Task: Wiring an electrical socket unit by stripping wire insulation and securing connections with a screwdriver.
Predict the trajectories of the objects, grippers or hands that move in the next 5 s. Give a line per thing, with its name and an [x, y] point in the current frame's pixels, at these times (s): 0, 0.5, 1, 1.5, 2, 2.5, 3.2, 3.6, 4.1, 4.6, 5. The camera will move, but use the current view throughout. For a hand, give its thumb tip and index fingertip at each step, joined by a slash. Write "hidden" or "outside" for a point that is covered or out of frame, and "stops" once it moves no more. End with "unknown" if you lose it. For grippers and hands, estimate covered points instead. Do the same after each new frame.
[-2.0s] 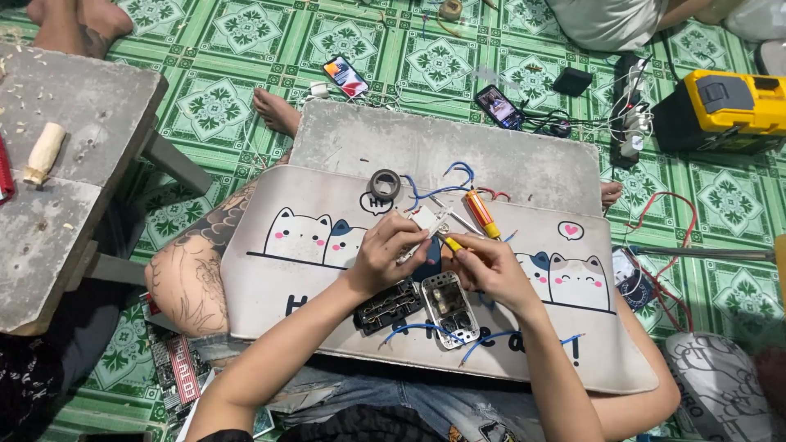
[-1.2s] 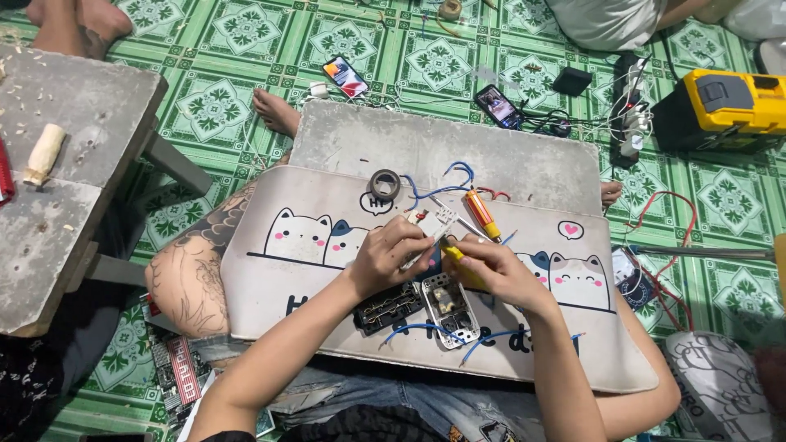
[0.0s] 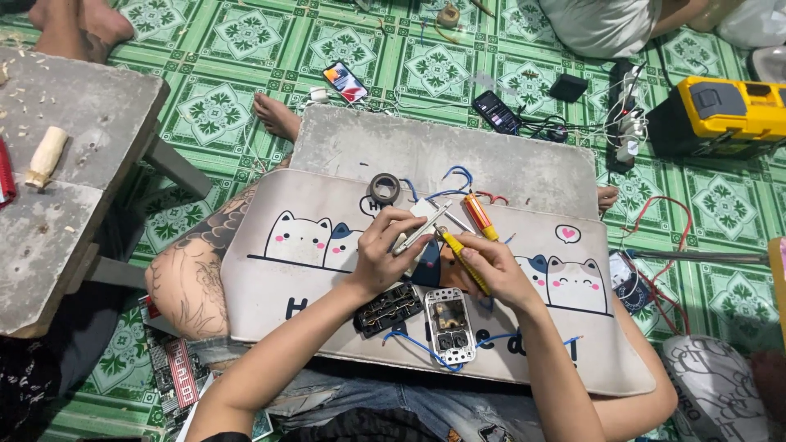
yellow utility knife: [463, 259] [451, 265] [447, 248] [446, 243] [454, 249] [456, 255] [452, 259] [449, 260] [454, 254] [447, 255] [438, 256]
left hand: [429, 231]/[426, 219] [415, 231]/[418, 227] [419, 229]/[422, 227] [423, 238]/[420, 195] [423, 234]/[423, 214] [426, 240]/[429, 225] [424, 237]/[420, 222] [415, 228]/[412, 223] [414, 219]/[412, 221] [412, 224]/[413, 223] [406, 218]/[409, 220]
right hand: [466, 252]/[443, 237] [452, 257]/[430, 235] [442, 253]/[443, 227] [451, 253]/[446, 231] [451, 262]/[447, 237] [464, 261]/[442, 245] [448, 261]/[432, 240] [443, 263]/[433, 240] [443, 257]/[449, 230] [441, 256]/[432, 243] [430, 260]/[436, 240]

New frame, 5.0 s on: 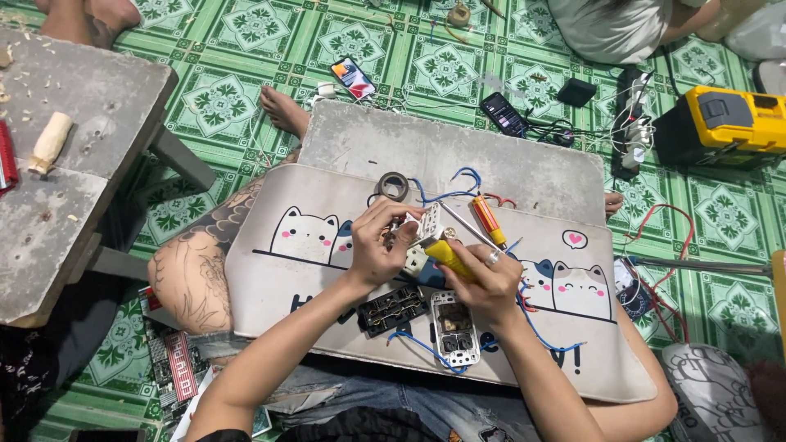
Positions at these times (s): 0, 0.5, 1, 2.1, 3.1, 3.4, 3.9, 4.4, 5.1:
white socket unit with faceplate: [425, 226] [432, 226] [413, 234] [405, 248] [413, 243] [413, 245] [413, 247] [407, 245] [408, 242]
left hand: [419, 219]/[421, 221] [426, 222]/[430, 220] [417, 211]/[403, 234] [372, 226]/[421, 233] [393, 220]/[433, 211] [390, 215]/[422, 230] [391, 216]/[422, 236] [383, 210]/[417, 232] [389, 208]/[421, 229]
right hand: [440, 262]/[446, 242] [450, 263]/[454, 243] [441, 268]/[438, 250] [436, 274]/[432, 255] [443, 274]/[442, 249] [442, 276]/[440, 251] [449, 272]/[442, 256] [452, 263]/[440, 255] [450, 260]/[446, 259]

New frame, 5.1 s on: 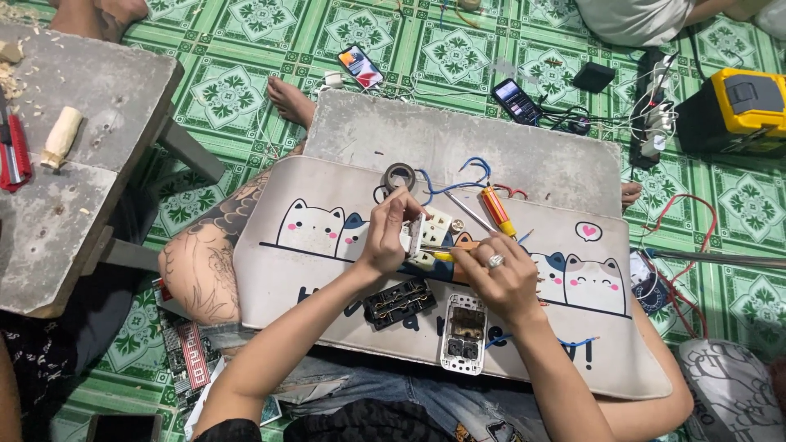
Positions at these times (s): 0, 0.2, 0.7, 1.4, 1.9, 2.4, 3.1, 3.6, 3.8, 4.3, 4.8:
white socket unit with faceplate: [414, 236] [414, 237] [415, 238] [414, 235] [417, 236] [431, 217] [425, 221] [427, 220] [428, 215] [426, 217] [434, 215]
yellow utility knife: [445, 255] [449, 256] [445, 249] [443, 256] [446, 249] [455, 235] [455, 244] [458, 243] stops
left hand: [394, 200]/[428, 221] [396, 202]/[426, 221] [399, 204]/[425, 224] [397, 198]/[426, 222] [405, 196]/[432, 217] [425, 182]/[436, 190] [438, 393]/[412, 396] [441, 365]/[441, 368] [437, 405]/[434, 380] [470, 405]/[496, 362] [438, 237]/[444, 192]
right hand: [457, 254]/[453, 252] [459, 252]/[458, 242] [451, 264]/[455, 246] [448, 259]/[444, 240] [463, 245]/[462, 248] [462, 242]/[455, 228] stops

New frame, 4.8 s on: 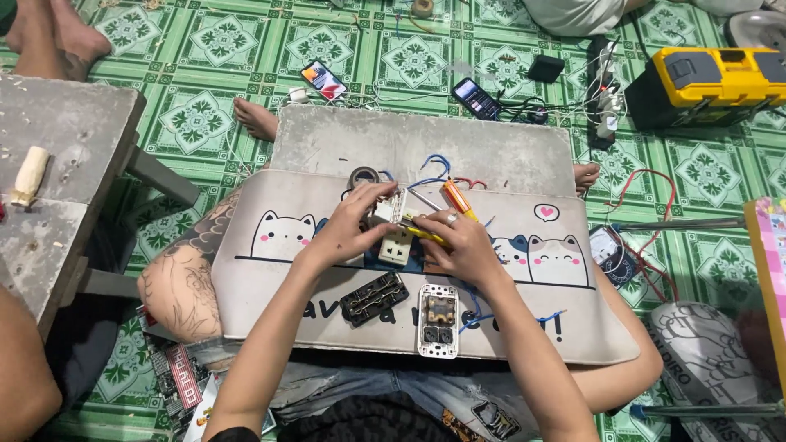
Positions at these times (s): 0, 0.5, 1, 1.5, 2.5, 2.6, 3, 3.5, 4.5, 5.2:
white socket unit with faceplate: [392, 207] [384, 203] [384, 196] [376, 212] [412, 235] [412, 233] [419, 214] [401, 218] [370, 202] [378, 209]
yellow utility knife: [422, 231] [424, 238] [417, 221] [435, 220] [450, 228] stops
orange and yellow screwdriver: [458, 200] [458, 200] [458, 200] [458, 200] [458, 200] [458, 200] [458, 200] [458, 200] [458, 200] [465, 186]
left hand: [398, 227]/[399, 185] [377, 204]/[393, 195] [373, 190]/[389, 189] [351, 193]/[380, 190] [404, 240]/[410, 223] [403, 238]/[409, 222] [408, 240]/[397, 190] [404, 231]/[401, 207] [373, 197]/[355, 195] [354, 192]/[360, 205]
right hand: [421, 239]/[415, 220] [421, 241]/[411, 218] [424, 228]/[417, 224] [410, 250]/[424, 193] [395, 263]/[413, 222] [396, 262]/[415, 221] [406, 223]/[420, 197] [408, 227]/[411, 204] [475, 193]/[467, 204] [469, 214]/[465, 196]

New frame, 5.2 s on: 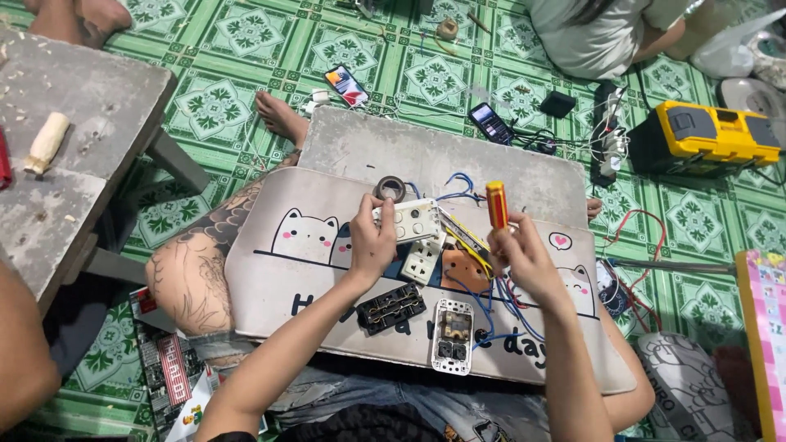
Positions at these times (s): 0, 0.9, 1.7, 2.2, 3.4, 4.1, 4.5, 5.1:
white socket unit with faceplate: [410, 221] [415, 225] [415, 224] [414, 231] [446, 252] [448, 234] [442, 244] [438, 245]
orange and yellow screwdriver: [497, 209] [431, 250] [540, 387] [436, 254] [500, 222] stops
left hand: [391, 202]/[392, 215] [390, 209]/[391, 219] [384, 204]/[391, 219] [389, 206]/[390, 222] [447, 263]/[443, 244] [444, 274]/[450, 269] [443, 256]/[448, 232] [456, 264]/[435, 235]
right hand: [500, 236]/[497, 218] [445, 275]/[441, 266] [482, 294]/[472, 293] [448, 275]/[439, 266] [445, 257]/[464, 238] [449, 252]/[461, 233] [446, 250]/[456, 227] [442, 247]/[455, 228]

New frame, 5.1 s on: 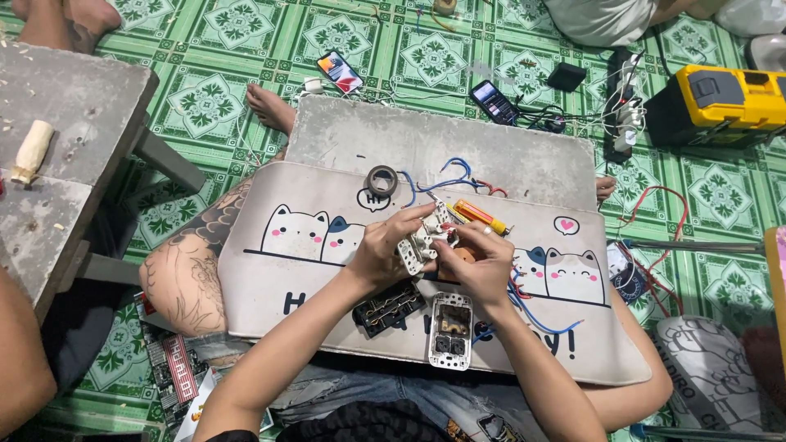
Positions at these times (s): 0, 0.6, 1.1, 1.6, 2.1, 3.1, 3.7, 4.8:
white socket unit with faceplate: [426, 239] [426, 242] [426, 239] [432, 225] [439, 223] [432, 227] stops
left hand: [446, 259]/[423, 229] [439, 251]/[428, 229] [443, 258]/[427, 225] [437, 244]/[439, 205] [427, 243]/[446, 208] [424, 243]/[436, 217] [428, 246]/[438, 222] [416, 231]/[438, 209]
right hand: [430, 242]/[443, 221] [436, 243]/[447, 221] [436, 243]/[450, 219] [444, 233]/[460, 213] [448, 234]/[462, 213] [434, 241]/[458, 197] [440, 245]/[453, 202] [437, 244]/[471, 196]

